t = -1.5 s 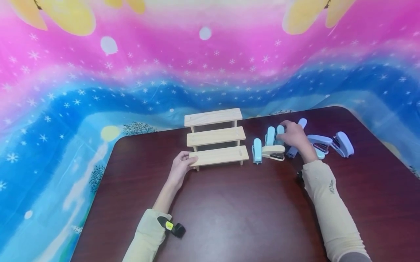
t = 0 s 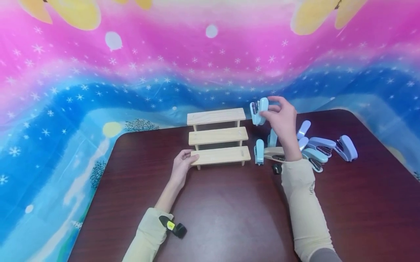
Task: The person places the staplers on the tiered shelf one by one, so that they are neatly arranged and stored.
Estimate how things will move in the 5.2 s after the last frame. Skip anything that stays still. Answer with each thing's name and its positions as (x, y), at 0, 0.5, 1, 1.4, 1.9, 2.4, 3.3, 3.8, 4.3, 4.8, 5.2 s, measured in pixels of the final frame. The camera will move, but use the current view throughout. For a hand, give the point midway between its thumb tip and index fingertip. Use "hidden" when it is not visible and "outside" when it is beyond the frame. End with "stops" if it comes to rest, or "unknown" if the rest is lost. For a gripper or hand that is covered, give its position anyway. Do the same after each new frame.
light blue stapler: (260, 112) (244, 110) (237, 109) stops
right hand: (266, 104) (251, 102) (243, 103) (243, 104) (260, 102) (280, 119) (279, 129) (278, 132) (277, 134) (278, 133) (283, 128)

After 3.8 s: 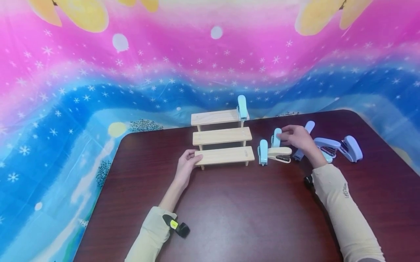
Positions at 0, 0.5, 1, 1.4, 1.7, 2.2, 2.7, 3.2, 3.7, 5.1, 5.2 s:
light blue stapler: (277, 138) (276, 138) (277, 138) (281, 136) (282, 133) (283, 127) (283, 121) (283, 115) (282, 111) (233, 104) (230, 106)
right hand: (282, 133) (281, 134) (282, 133) (288, 128) (290, 124) (290, 118) (292, 111) (295, 105) (293, 101) (239, 94) (236, 95)

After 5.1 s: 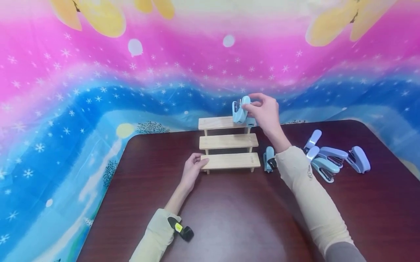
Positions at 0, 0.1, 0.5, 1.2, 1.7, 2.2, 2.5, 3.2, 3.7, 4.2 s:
light blue stapler: (241, 110) (238, 111) (232, 116) stops
right hand: (247, 100) (245, 101) (236, 106) (233, 106) (267, 114) (277, 127) (276, 132) (275, 137) (273, 142) (268, 151)

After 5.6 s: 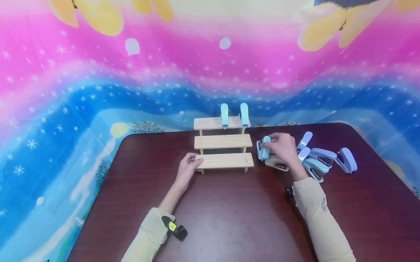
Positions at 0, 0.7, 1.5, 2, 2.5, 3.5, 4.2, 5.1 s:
light blue stapler: (264, 148) (267, 136) (267, 117) (262, 107) (248, 104) (212, 115) (206, 118) (205, 116)
right hand: (268, 141) (273, 127) (273, 106) (267, 96) (252, 94) (214, 106) (205, 113) (246, 122)

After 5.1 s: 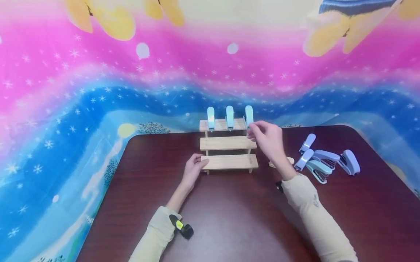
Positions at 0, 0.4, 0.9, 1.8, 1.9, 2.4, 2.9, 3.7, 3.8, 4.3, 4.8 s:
right hand: (252, 124) (280, 136) (299, 135) (320, 140) (320, 141) (312, 147) (308, 151) (301, 154) (301, 153) (301, 155) (307, 147)

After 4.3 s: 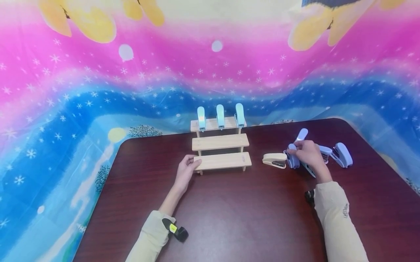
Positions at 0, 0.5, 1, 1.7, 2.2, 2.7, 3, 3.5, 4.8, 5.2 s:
lavender stapler: (292, 156) (293, 152) (295, 143) (284, 136) (267, 131) (251, 138) (248, 140) (247, 140) stops
right hand: (293, 150) (299, 143) (304, 132) (291, 125) (272, 121) (255, 129) (252, 129) (248, 132) stops

